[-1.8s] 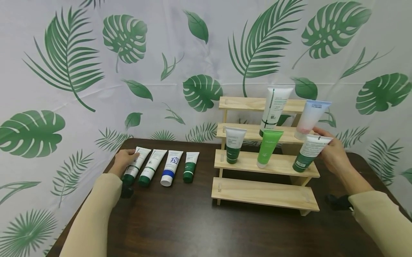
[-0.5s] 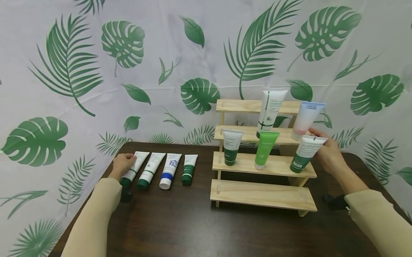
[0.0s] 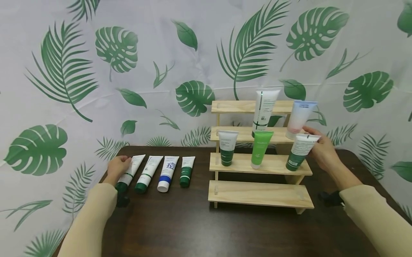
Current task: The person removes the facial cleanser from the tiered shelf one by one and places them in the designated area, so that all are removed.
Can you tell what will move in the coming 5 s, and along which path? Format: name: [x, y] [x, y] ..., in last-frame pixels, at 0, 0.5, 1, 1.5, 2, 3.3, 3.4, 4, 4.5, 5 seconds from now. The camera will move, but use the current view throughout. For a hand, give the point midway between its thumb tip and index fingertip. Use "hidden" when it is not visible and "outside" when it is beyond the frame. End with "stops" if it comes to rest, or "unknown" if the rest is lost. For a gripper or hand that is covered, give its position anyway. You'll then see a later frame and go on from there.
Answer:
large white tube with dark green cap: [264, 113] [264, 113] [264, 113] [264, 113] [263, 112] [259, 103] [256, 98] [190, 87] [132, 130] [111, 156]
left hand: [130, 158] [156, 128] [205, 108] [244, 98] [261, 98] [259, 90] [255, 85] [185, 73] [130, 115] [112, 141]

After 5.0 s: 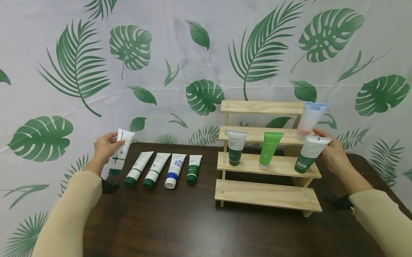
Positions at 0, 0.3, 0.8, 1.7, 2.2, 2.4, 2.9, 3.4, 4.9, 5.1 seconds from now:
large white tube with dark green cap: [121, 151] [120, 158] [122, 161] [126, 163] [126, 164] [126, 162] [125, 163] [125, 168] stops
left hand: [123, 137] [123, 144] [125, 149] [127, 152] [125, 154] [125, 154] [122, 156] [124, 144] [250, 104] [260, 102]

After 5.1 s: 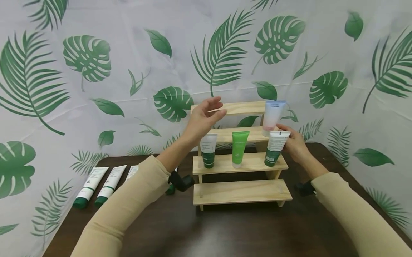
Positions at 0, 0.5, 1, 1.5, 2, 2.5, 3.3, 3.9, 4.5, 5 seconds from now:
pale blue and pink tube: [272, 118] [272, 118] [272, 118] [272, 118] [272, 117] [272, 117] [271, 118] [266, 111] [247, 92] [211, 120]
left hand: [225, 104] [246, 103] [257, 103] [265, 104] [270, 105] [273, 105] [272, 107] [266, 99] [240, 79] [201, 103]

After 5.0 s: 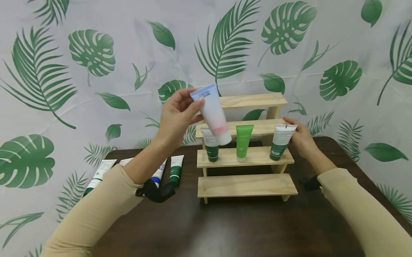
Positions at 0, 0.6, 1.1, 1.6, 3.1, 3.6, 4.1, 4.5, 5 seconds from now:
pale blue and pink tube: [213, 115] [186, 190] [172, 220] [169, 223] [168, 225] stops
left hand: [203, 97] [183, 169] [175, 200] [173, 204] [170, 205] [167, 195] [181, 167] [190, 148] [203, 136]

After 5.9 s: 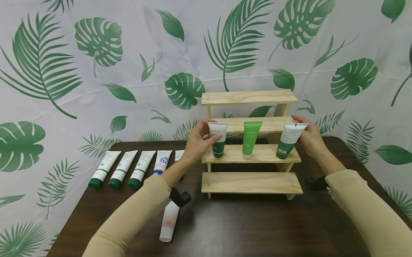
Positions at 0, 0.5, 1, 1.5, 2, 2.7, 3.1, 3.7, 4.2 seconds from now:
white and dark green tube: [218, 140] [218, 140] [204, 148] [170, 181] [149, 210] [149, 217] [149, 218] stops
left hand: [220, 129] [219, 129] [204, 134] [174, 164] [157, 193] [156, 201] [156, 202] [154, 202] [152, 201]

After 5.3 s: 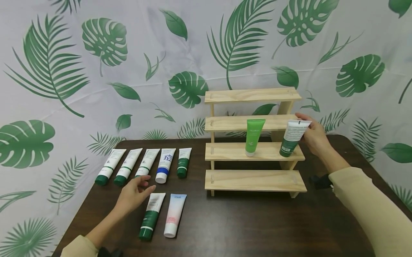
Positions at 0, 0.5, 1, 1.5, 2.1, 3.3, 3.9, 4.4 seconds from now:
lime green tube: [253, 137] [253, 137] [253, 137] [253, 137] [253, 138] [251, 138] [239, 141] [211, 151]
left hand: [154, 182] [179, 163] [215, 143] [238, 131] [253, 127] [256, 128] [241, 130] [213, 139]

